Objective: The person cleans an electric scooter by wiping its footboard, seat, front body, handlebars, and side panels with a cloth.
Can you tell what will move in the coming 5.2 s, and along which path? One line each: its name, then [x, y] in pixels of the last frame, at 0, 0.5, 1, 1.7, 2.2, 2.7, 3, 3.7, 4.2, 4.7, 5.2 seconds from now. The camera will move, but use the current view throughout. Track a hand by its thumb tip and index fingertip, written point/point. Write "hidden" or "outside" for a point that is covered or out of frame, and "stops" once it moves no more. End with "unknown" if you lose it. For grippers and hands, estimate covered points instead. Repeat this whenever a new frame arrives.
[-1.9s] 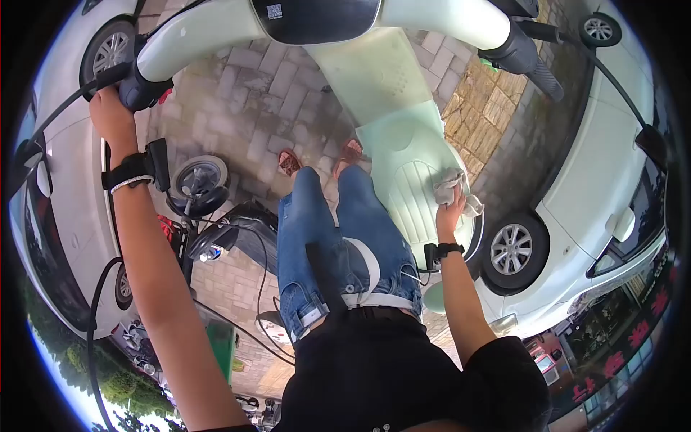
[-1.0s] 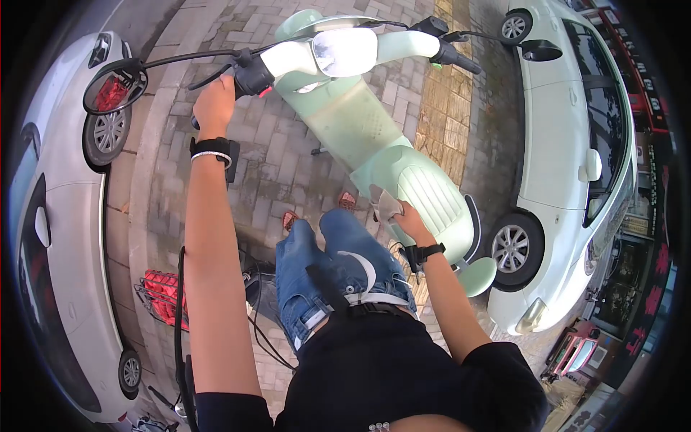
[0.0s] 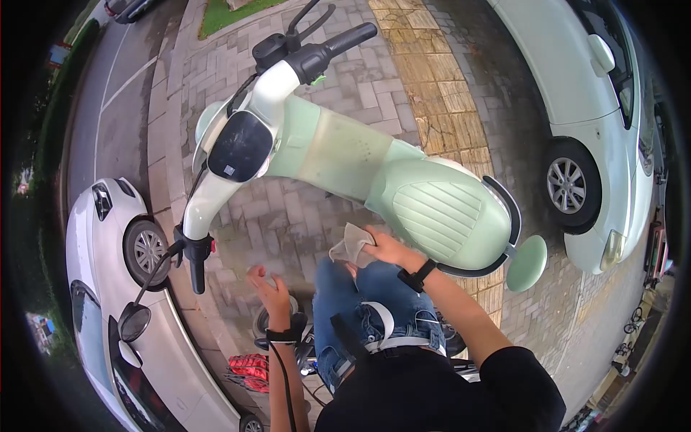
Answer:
grey cleaning cloth: [352, 245] [313, 189] [297, 152] [292, 146] [303, 131] [313, 136] [299, 108] [283, 140] [268, 151] [270, 153] [281, 150]
left hand: [271, 275]/[258, 265] [307, 192]/[299, 186] [300, 158]/[292, 150] [290, 150]/[292, 144] [309, 131]/[312, 130] [321, 133]/[323, 132] [293, 107]/[295, 104] [283, 154]/[289, 149] [274, 160]/[279, 156] [287, 151]/[291, 146] [290, 156]/[295, 153]
right hand: [362, 247]/[361, 230] [343, 217]/[337, 202] [363, 211]/[355, 213] [359, 216]/[354, 212] [358, 214]/[354, 212] [357, 221]/[351, 218] [354, 228]/[349, 225] [358, 238]/[353, 233] [358, 240]/[356, 235] [359, 241]/[361, 237] [358, 241]/[363, 236]

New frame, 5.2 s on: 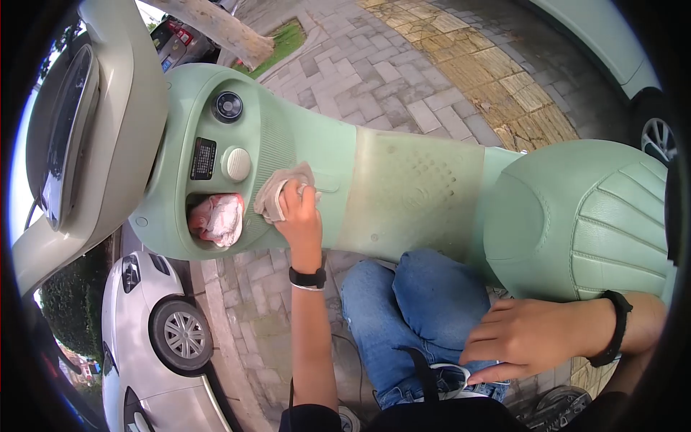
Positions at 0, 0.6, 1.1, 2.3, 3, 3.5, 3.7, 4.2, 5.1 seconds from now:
grey cleaning cloth: [283, 190] [348, 229] [393, 222] [441, 178] [475, 188] [470, 224] [478, 263] [458, 248] [359, 167]
left hand: [303, 200]/[310, 192] [355, 227]/[359, 222] [426, 209]/[428, 198] [436, 177]/[429, 164] [471, 193]/[463, 174] [464, 263]/[472, 256] [466, 261]/[474, 252] [392, 216]/[402, 209] [338, 214]/[344, 209]
right hand: [475, 383]/[485, 360] [474, 289]/[474, 275] [464, 263]/[470, 236] [466, 259]/[473, 243] [475, 301]/[467, 296] [466, 310]/[456, 304] [468, 292]/[459, 282] [451, 266]/[452, 242] [363, 172]/[361, 150]

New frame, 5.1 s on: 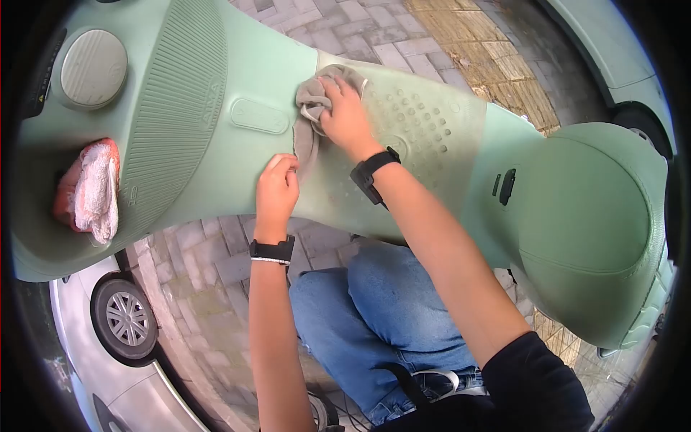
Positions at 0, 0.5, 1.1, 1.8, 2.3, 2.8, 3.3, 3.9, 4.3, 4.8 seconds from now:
grey cleaning cloth: [317, 103] [323, 178] [297, 213] [266, 140] [299, 135] [322, 92] [310, 123] [238, 151] [230, 192] [246, 198]
left hand: [285, 168]/[293, 161] [263, 177]/[265, 184] [198, 189]/[211, 194] [204, 193]/[213, 200] [197, 200]/[208, 207] unknown
right hand: [323, 110]/[323, 79] [335, 178]/[328, 160] [309, 214]/[296, 207] [264, 167]/[253, 157] [281, 172]/[269, 158] [302, 118]/[299, 94] [287, 127]/[289, 107] [248, 170]/[235, 155] [243, 210]/[222, 202] [259, 220]/[234, 224]

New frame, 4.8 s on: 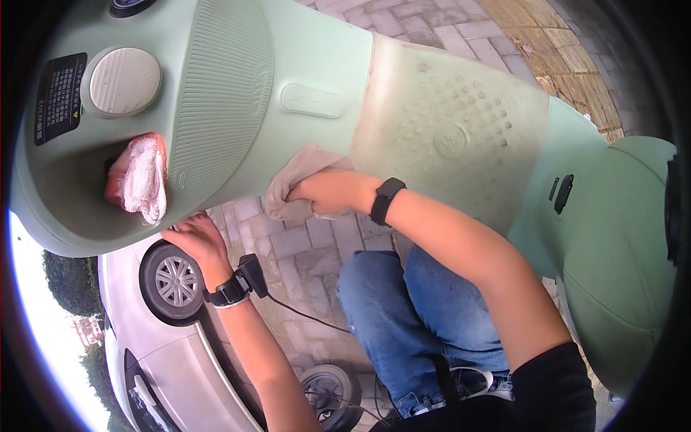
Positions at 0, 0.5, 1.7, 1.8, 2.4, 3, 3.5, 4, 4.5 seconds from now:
grey cleaning cloth: [300, 179] [356, 115] [385, 91] [378, 110] [544, 98] [510, 200] [491, 179] [491, 238] [506, 302]
translucent footboard mat: [451, 138] [451, 138] [451, 138] [451, 138] [451, 138] [451, 138] [451, 138] [451, 138] [432, 164]
left hand: [155, 221]/[166, 190] [155, 219]/[168, 190] [154, 218]/[159, 193] [155, 217]/[160, 194] [167, 210]/[168, 199] [181, 214]/[184, 215] [416, 215]/[412, 206] [482, 246]/[473, 229] [478, 250]/[474, 231]
right hand: [312, 202]/[287, 204] [339, 163]/[331, 141] [387, 144]/[377, 130] [392, 168]/[382, 158] [527, 116]/[548, 92] [500, 262]/[511, 225] [497, 235]/[499, 206] [490, 300]/[492, 275] [547, 377]/[550, 347]

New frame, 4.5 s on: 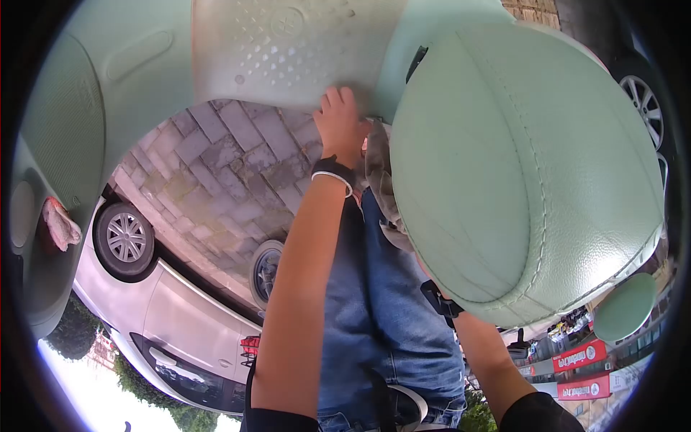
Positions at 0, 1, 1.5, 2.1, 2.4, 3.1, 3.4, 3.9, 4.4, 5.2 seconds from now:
grey cleaning cloth: [380, 178] [320, 17] [321, 195] [317, 183] [194, 114] [355, 267] [261, 58] outside outside outside
translucent footboard mat: [289, 43] [197, 37] [200, 45] [205, 50] [214, 23] outside stops
left hand: [357, 119]/[347, 101] [183, 145]/[193, 157] [185, 149]/[193, 160] [196, 150]/[203, 163] [212, 156]/[215, 169] [341, 239]/[360, 226] [239, 55]/[256, 46] [496, 18]/outside outside [387, 73]/[403, 55]
right hand: [437, 258]/[435, 228] [302, 58]/[333, 13] [334, 200]/[327, 178] [320, 193]/[321, 178] [218, 120]/[202, 97] [376, 306]/[357, 268] [626, 308]/[650, 276] [588, 264]/[631, 237] [552, 301]/[594, 281] [548, 299]/[589, 280]

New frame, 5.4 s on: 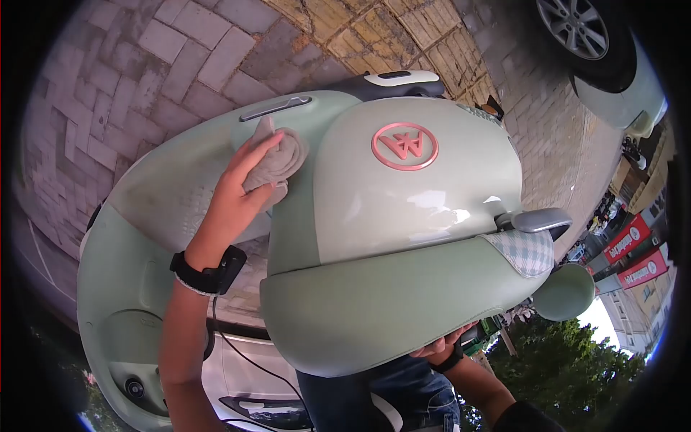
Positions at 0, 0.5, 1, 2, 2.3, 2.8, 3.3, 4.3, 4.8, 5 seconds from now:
grey cleaning cloth: [276, 158] [392, 176] [274, 222] [174, 207] [256, 231] [164, 224] [164, 255] [91, 227] [221, 254] [214, 263]
left hand: [272, 192]/[284, 140] [387, 211]/[427, 188] [259, 235]/[268, 211] [189, 209]/[174, 213] [278, 236]/[266, 227] [189, 226]/[177, 231] [173, 259]/[155, 258] [110, 226]/[96, 222] [231, 265]/[222, 255] [213, 270]/[201, 263]
right hand: [399, 324]/[416, 342] [410, 324]/[429, 328] [394, 324]/[398, 314] [409, 336]/[436, 324] [425, 341]/[454, 325] unknown

